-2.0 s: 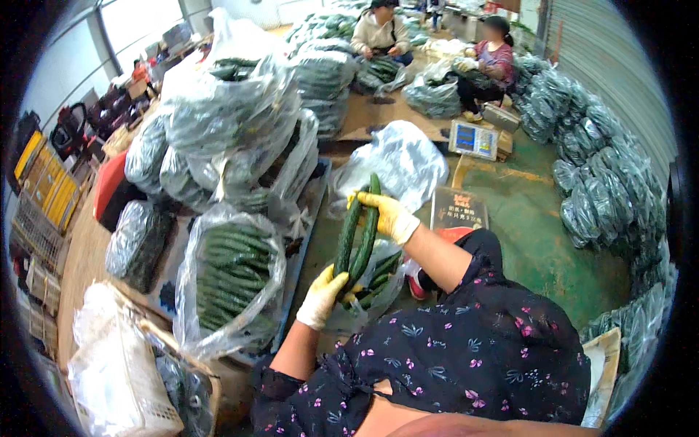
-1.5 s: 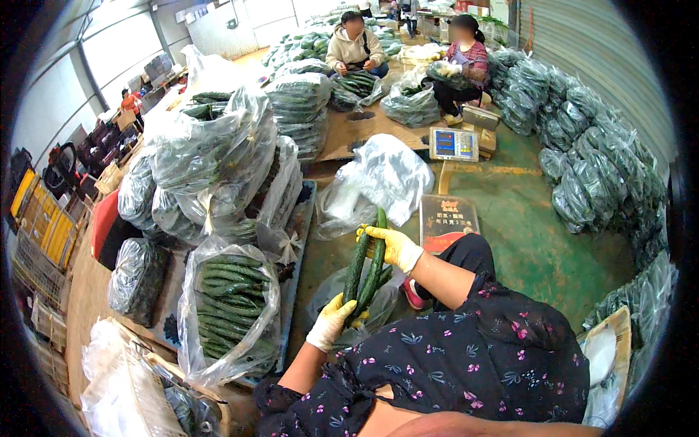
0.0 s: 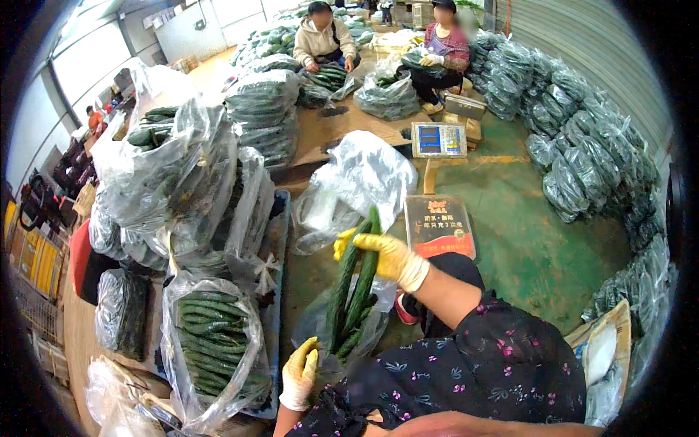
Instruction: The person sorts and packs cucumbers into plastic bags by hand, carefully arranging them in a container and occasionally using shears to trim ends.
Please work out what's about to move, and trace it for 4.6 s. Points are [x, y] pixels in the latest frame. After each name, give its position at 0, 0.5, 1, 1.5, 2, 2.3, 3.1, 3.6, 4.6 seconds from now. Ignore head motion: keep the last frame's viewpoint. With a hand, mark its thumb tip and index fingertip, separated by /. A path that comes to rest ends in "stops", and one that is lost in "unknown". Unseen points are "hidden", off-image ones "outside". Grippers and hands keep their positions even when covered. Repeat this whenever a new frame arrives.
pair of green cucumbers: [353, 279] [376, 254] [368, 265] [355, 284] [359, 302] [369, 296] [357, 307] [354, 312] [350, 312]
small clear bag of cucumbers: [341, 322] [345, 319] [343, 319] [344, 330] [345, 330] [347, 331] [343, 333] [344, 339] [339, 343]
left hand: [319, 353]/[315, 342] [323, 361]/[312, 354] [315, 358]/[304, 349] [313, 368]/[277, 358] [337, 377]/[325, 370] [340, 372]/[333, 366] [338, 372]/[336, 369] [320, 371]/[326, 364] [292, 377]/[296, 359]
right hand: [361, 239]/[347, 236] [384, 230]/[374, 222] [374, 239]/[362, 232] [355, 254]/[350, 248] [354, 273]/[348, 267] [364, 272]/[360, 265] [348, 287]/[342, 277] [343, 294]/[337, 284] [339, 314]/[332, 305]

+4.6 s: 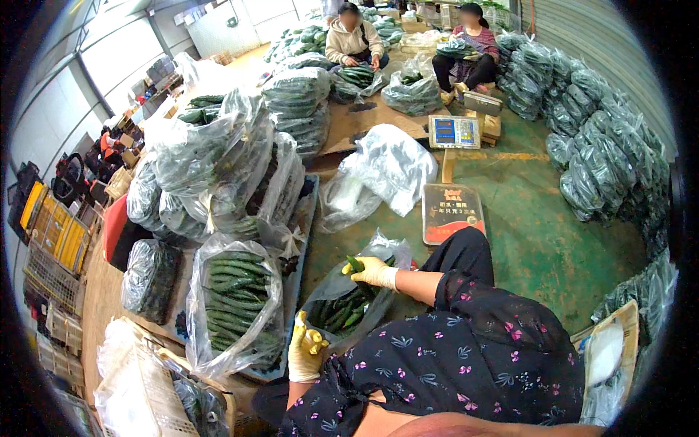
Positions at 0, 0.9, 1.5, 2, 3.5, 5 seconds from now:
small clear bag of cucumbers: [347, 303] [344, 302] [344, 291] [347, 306] [294, 338] [294, 338]
left hand: [301, 325]/[306, 313] [292, 326]/[301, 312] [267, 316]/[283, 307] [299, 337]/[308, 332] [190, 360]/[194, 357] [195, 364]/[192, 358]
right hand: [352, 280]/[346, 272] [365, 311]/[362, 301] [386, 212]/[375, 199] [380, 252]/[390, 252] [258, 355]/[250, 350] [247, 352]/[248, 347]

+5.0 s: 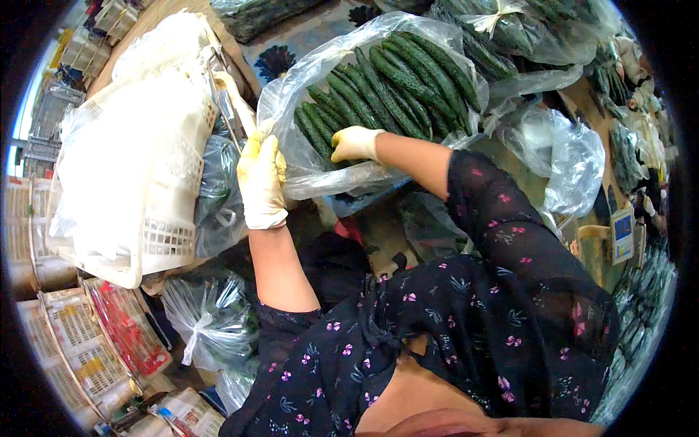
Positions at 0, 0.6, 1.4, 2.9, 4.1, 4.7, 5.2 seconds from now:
bunch of long cucumbers: hidden hidden hidden [332, 123] [397, 102] [474, 109] [449, 130]
left hand: [274, 137]/[274, 123] [264, 139]/[263, 124] [263, 137]/[261, 119] [258, 131]/[253, 116] [269, 132]/[228, 116] [455, 173]/[446, 112] [441, 160]/[468, 158]
right hand: [335, 158]/[337, 150] [331, 154]/[333, 148] [288, 145]/[301, 128] [319, 112]/[308, 102] [465, 68]/[449, 51] [524, 39]/[490, 24] [491, 130]/[474, 125]

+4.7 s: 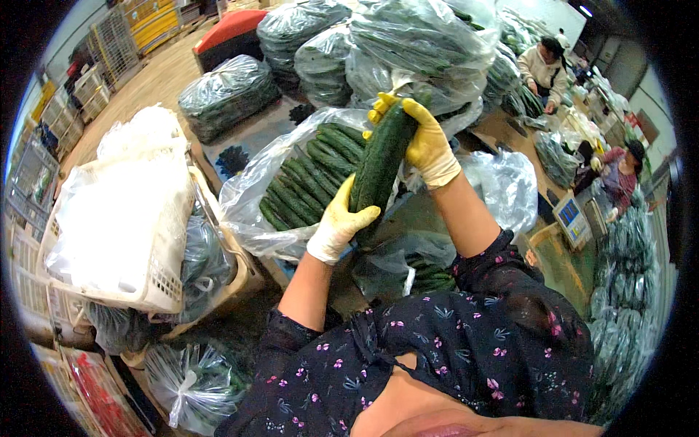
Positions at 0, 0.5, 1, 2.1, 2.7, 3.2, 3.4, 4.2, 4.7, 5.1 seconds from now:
bunch of long cucumbers: [384, 162] [373, 185] [364, 202] [233, 215] [242, 206] [225, 208] [225, 206] [234, 205] [237, 205] [231, 207]
green cucumber: hidden [398, 199] [392, 192] [320, 201] [314, 247] [316, 227] [311, 212] hidden hidden hidden
left hand: [381, 210]/[368, 172] [370, 207]/[393, 203] [350, 222]/[375, 211] [246, 231]/[240, 223] [250, 224]/[253, 217] [235, 229]/[240, 216] [239, 231]/[240, 216] [249, 229]/[248, 215] [255, 228]/[250, 216] [246, 227]/[246, 213]
right hand: [409, 100]/[385, 98] [405, 176]/[392, 177] [396, 184]/[382, 180] [310, 201]/[299, 183] [306, 253]/[293, 239] [316, 233]/[299, 222] [305, 216]/[294, 204] [289, 261]/[276, 253] [288, 262]/[284, 239] [291, 261]/[289, 255]

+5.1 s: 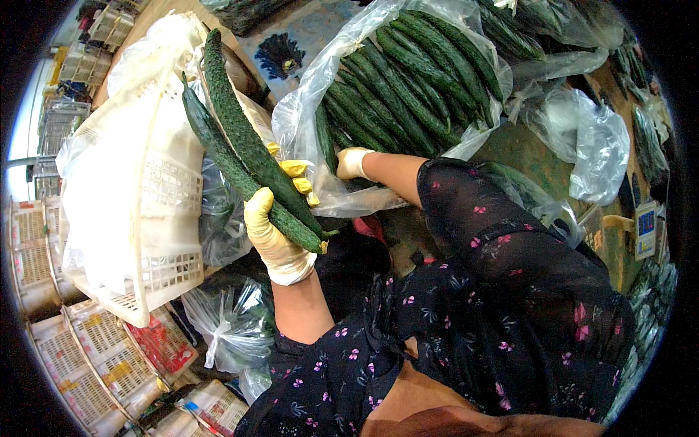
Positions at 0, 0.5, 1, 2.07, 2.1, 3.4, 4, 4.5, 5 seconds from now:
small clear bag of cucumbers: [522, 194] [522, 194] [522, 194] [522, 194] [522, 194] [500, 216] [500, 222] [474, 214] [474, 214]
bunch of long cucumbers: [244, 153] [238, 151] [255, 144] [609, 180] [616, 192] hidden hidden hidden hidden
curved green cucumber: hidden [396, 114] [414, 114] [585, 178] [593, 189] hidden hidden hidden hidden
left hand: [264, 188]/[271, 151] [259, 186]/[265, 151] [283, 172]/[282, 146] [327, 164]/[288, 137] [336, 168]/[293, 140] [490, 237]/[497, 217] [480, 245]/[475, 231] [312, 142]/[266, 128] [320, 159]/[317, 160]
right hand: [344, 177]/[343, 166] [401, 112]/[389, 125] [422, 133]/[398, 118] [622, 190]/[616, 131] [631, 204]/[628, 144] [572, 194]/[572, 188] [572, 220]/[574, 206] [403, 130]/[390, 124] [366, 145]/[361, 143]

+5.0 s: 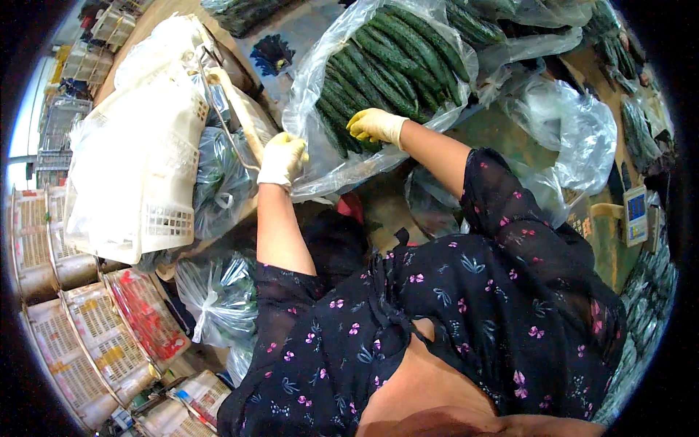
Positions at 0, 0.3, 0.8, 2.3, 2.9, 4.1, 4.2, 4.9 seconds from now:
large clear bag of cucumbers: [382, 85] [374, 86] [365, 87] [359, 87] [367, 87] [365, 81] [362, 82] [359, 85]
left hand: [305, 141]/[303, 143] [256, 123]/[261, 122] [241, 128]/[246, 127] [244, 128]/[249, 124] [252, 119]/[256, 117] [245, 124]/[248, 121] stops
right hand: [349, 133]/[345, 131] [362, 148]/[349, 147] [313, 132]/[319, 134] [339, 145]/[335, 133] [362, 155]/[357, 147] [348, 135]/[352, 141] [348, 144]/[356, 143] [338, 145]/[346, 143]

